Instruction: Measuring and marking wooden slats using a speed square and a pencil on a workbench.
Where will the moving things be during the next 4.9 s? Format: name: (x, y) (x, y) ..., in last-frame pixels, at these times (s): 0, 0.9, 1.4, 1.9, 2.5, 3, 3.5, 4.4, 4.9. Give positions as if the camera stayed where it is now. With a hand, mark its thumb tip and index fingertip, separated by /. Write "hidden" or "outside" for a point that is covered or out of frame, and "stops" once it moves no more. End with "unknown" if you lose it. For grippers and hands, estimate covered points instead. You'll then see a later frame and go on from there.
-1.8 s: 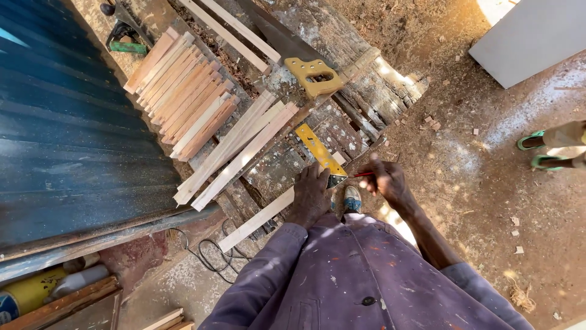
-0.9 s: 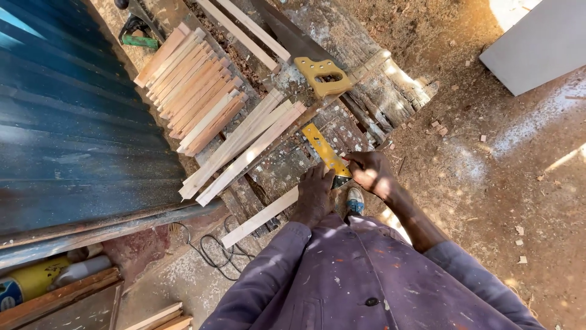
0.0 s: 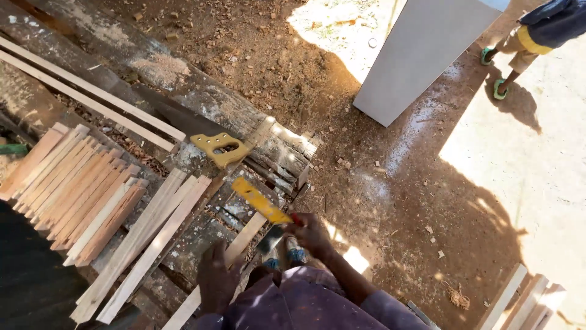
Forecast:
yellow try square with dark handle: (264, 205) (290, 208) (244, 219) (241, 224) (246, 215) stops
red pencil: (297, 219) (320, 220) (278, 223) (273, 226) (277, 223) (277, 223) (277, 223) hidden hidden
pale wooden slat: (216, 271) (204, 274) (204, 274) (210, 283) stops
left hand: (245, 257)/(225, 241) (179, 298)/(194, 296) (216, 262)/(218, 270) (243, 252)/(237, 237) (266, 248)/(254, 224) (266, 246)/(255, 224) (266, 247)/(254, 224) (264, 248)/(258, 229) (268, 247)/(260, 230)
right hand: (284, 228)/(283, 229) (305, 228)/(309, 229) (267, 232)/(270, 235) (260, 234)/(265, 235) (266, 231)/(266, 230) (266, 233)/(266, 232) (266, 234)/(266, 233) (278, 232)/(268, 226) (269, 230)/(260, 223)

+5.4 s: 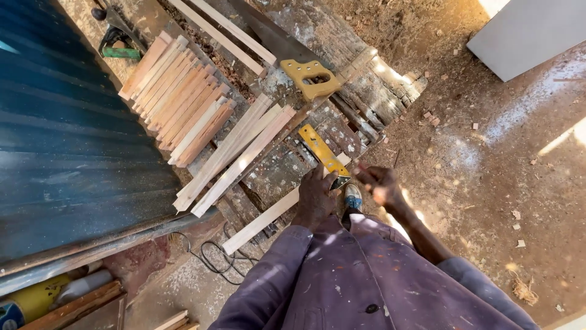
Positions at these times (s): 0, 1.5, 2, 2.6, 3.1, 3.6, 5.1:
red pencil: (361, 171) (351, 166) (352, 168) hidden hidden (346, 172) (354, 172)
left hand: (340, 190)/(337, 171) (335, 187)/(329, 168) (333, 187)/(329, 169) (333, 187)/(327, 168) (333, 183)/(325, 167) (326, 183)/(314, 170) (340, 194)/(330, 173)
right hand: (356, 177)/(359, 185) (341, 169)/(344, 179) (341, 167)/(343, 176) (352, 173)/(343, 168) (353, 167)/(349, 164) (332, 178)/(335, 179) (340, 177)/(341, 176)

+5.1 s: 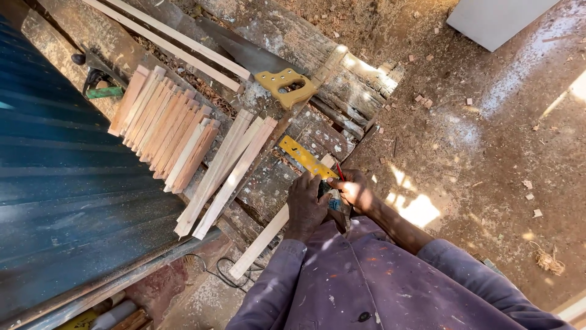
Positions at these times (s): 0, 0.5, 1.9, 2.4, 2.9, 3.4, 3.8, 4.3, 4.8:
yellow try square with dark handle: (309, 160) (306, 162) (298, 172) (313, 158) (263, 170) (237, 177) stops
red pencil: (341, 171) (343, 174) (347, 174) (368, 160) (356, 170) (345, 180) (367, 217) (354, 232) (351, 229)
pale wooden slat: (280, 218) (279, 220) (280, 222) (279, 219) (242, 215) (259, 176) (314, 154) (321, 161) (326, 159)
left hand: (331, 195)/(319, 175) (331, 193)/(318, 175) (329, 196)/(318, 179) (291, 219)/(280, 203) (243, 222)/(250, 224) (262, 176)/(269, 186) (311, 145)/(318, 160) (324, 185)/(337, 187) (330, 180)/(336, 193)
right hand: (328, 179)/(329, 178) (332, 181)/(335, 185) (341, 178)/(345, 184) (358, 167)/(364, 174) (311, 180)/(311, 191) (357, 185)/(351, 177) (368, 204)/(364, 224) (341, 233)/(337, 224) (329, 232)/(333, 229)

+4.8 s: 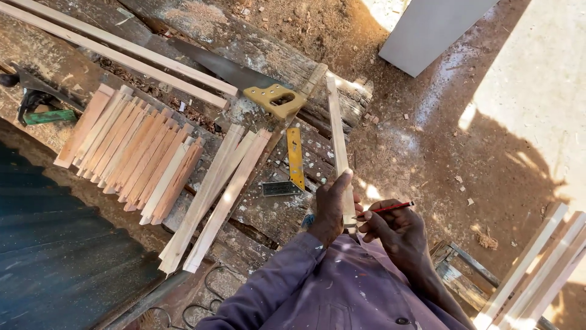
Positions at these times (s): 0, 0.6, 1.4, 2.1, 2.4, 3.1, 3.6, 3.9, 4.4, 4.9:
red pencil: (386, 208) (385, 205) (408, 217) (403, 207) (406, 220) (417, 107) (378, 93) (366, 109) (399, 95) (320, 149)
pale wooden slat: (341, 154) (341, 154) (345, 152) (346, 147) (346, 142) (324, 167) (323, 175) (320, 174) (284, 140) (209, 199)
left hand: (350, 171)/(352, 186) (348, 174)/(350, 188) (351, 163)/(361, 179) (351, 149)/(366, 166) (349, 153)/(359, 164) (329, 140)/(338, 150) (325, 148)/(335, 158) (321, 151)/(333, 159) (318, 153)/(303, 152) (234, 175)/(238, 183)
right hand: (366, 216)/(367, 213) (366, 209)/(366, 209) (382, 221)/(379, 219) (377, 207)/(379, 203) (387, 221)/(384, 221) (387, 108)/(385, 111) (346, 97)/(348, 99) (345, 112)/(344, 113) (362, 99)/(364, 98) (285, 173)/(284, 168)

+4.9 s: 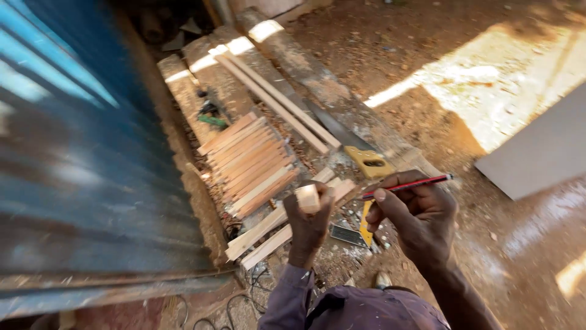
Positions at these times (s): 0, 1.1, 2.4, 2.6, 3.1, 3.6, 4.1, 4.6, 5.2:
red pencil: (407, 185) (418, 194) (435, 233) (470, 237) (449, 276) (435, 264) (462, 277) (458, 281) (468, 276)
pale wooden slat: (309, 199) (357, 223) (396, 261) (365, 248) (337, 233) (337, 229) (339, 251) (336, 250) (344, 252)
left hand: (333, 190)/(332, 197) (372, 209)/(367, 215) (381, 240)/(419, 258) (374, 238)/(381, 236) (350, 238)/(361, 232) (350, 238)/(357, 231) (330, 237)/(349, 239) (328, 235)/(350, 239) (339, 240)/(357, 245)
right hand: (377, 192)/(376, 190) (397, 209)/(395, 208) (423, 248)/(419, 250) (453, 261)/(447, 262) (434, 300)/(436, 300) (423, 291)/(423, 288) (439, 301)/(440, 294) (438, 298)/(433, 295) (446, 296)/(446, 292)

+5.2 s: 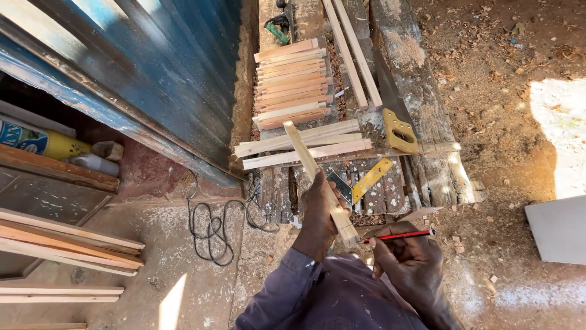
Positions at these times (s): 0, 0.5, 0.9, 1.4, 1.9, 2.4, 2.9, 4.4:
red pencil: (399, 236) (440, 157) (442, 138) (467, 114) (425, 150) (412, 152) (413, 136) (427, 225)
pale wooden slat: (318, 182) (341, 172) (357, 191) (366, 200) (344, 157) (346, 161) (351, 170) (326, 170)
left hand: (319, 169)/(333, 183) (350, 156)/(351, 167) (364, 173)/(375, 199) (372, 179)/(385, 195) (364, 162)/(357, 150) (362, 169)/(362, 163) (365, 181)/(365, 170) (290, 167)/(286, 153)
right hand: (370, 241)/(373, 238) (403, 161)/(399, 162) (407, 135)/(405, 137) (427, 113)/(426, 120) (390, 153)/(391, 153) (380, 152)/(382, 155) (386, 143)/(390, 140) (409, 220)/(409, 222)

